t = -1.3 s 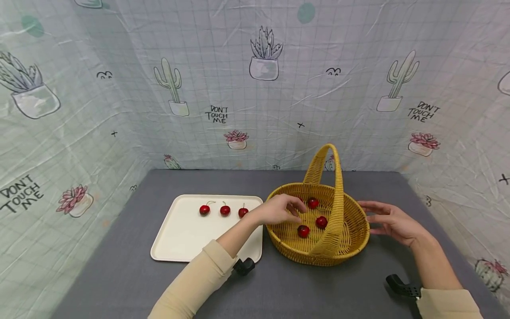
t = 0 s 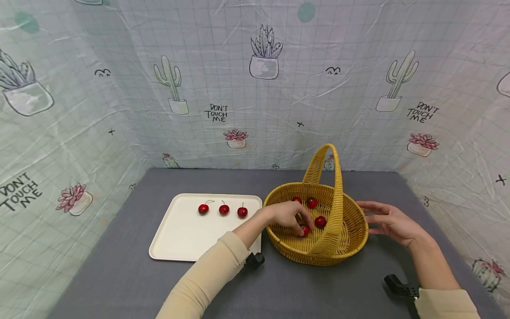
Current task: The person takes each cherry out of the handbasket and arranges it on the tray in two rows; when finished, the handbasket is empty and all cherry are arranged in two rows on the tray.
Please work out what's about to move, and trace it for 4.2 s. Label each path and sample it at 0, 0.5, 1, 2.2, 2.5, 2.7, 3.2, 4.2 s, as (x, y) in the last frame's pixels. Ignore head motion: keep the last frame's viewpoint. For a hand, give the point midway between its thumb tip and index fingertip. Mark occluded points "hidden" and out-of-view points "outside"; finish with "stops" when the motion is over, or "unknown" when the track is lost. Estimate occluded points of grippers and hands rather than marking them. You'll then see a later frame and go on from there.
dark red cherry: (306, 230) (304, 223) (298, 219) (281, 204) (274, 203) (266, 201) (244, 202) (193, 205)
left hand: (307, 232) (306, 225) (299, 221) (282, 204) (275, 205) (267, 203) (245, 204) (193, 205)

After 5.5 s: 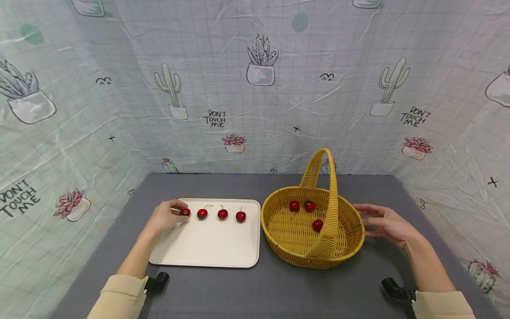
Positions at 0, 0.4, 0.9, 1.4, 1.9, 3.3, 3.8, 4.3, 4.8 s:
left hand: (185, 213) (184, 207) (208, 197) (240, 200) (269, 206) (315, 223) (317, 224) (320, 228) (320, 232)

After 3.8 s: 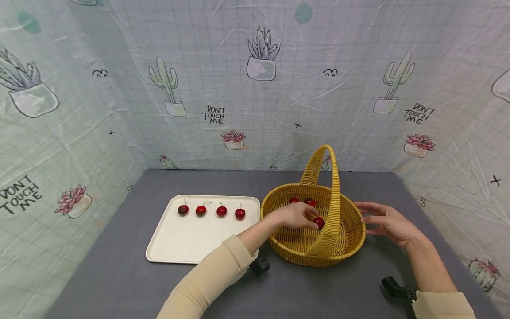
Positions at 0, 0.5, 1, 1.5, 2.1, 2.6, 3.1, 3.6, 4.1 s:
red cherry: (319, 223) (319, 224) (318, 224) (319, 225) (318, 226) (314, 223) (303, 215) (291, 208) (277, 210)
left hand: (318, 223) (321, 227) (321, 231) (320, 230) (321, 232) (316, 228) (307, 219) (294, 213) (280, 213)

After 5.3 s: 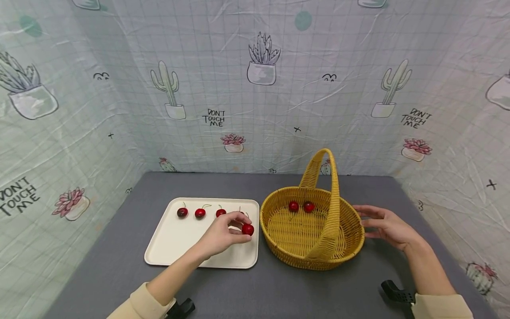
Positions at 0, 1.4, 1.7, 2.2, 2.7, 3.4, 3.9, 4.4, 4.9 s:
red cherry: (248, 229) (235, 239) stops
left hand: (249, 233) (237, 244) (235, 242) (241, 226) (266, 219) (291, 211) (295, 206) (296, 208) (297, 212)

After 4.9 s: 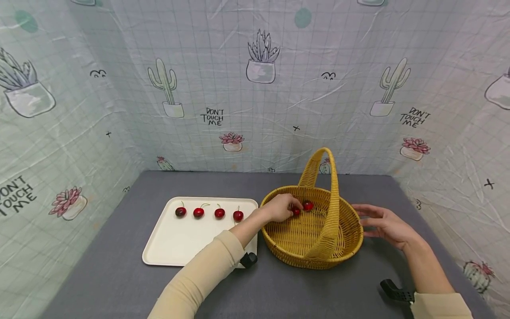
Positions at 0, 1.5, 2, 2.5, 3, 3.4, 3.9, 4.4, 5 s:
red cherry: (296, 212) (290, 207) (274, 208) (253, 219) (236, 225) (224, 228) (216, 233) stops
left hand: (296, 211) (293, 211) (277, 210) (256, 222) (237, 227) (225, 230) (217, 235) stops

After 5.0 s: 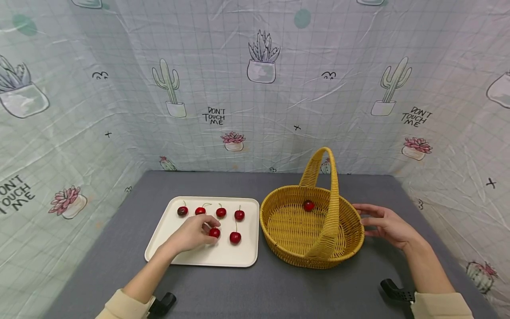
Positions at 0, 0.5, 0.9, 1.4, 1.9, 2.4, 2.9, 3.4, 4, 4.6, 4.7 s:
left hand: (216, 236) (219, 219) (241, 214) (272, 215) (299, 215) (318, 219) (326, 219) (326, 225) (326, 230) stops

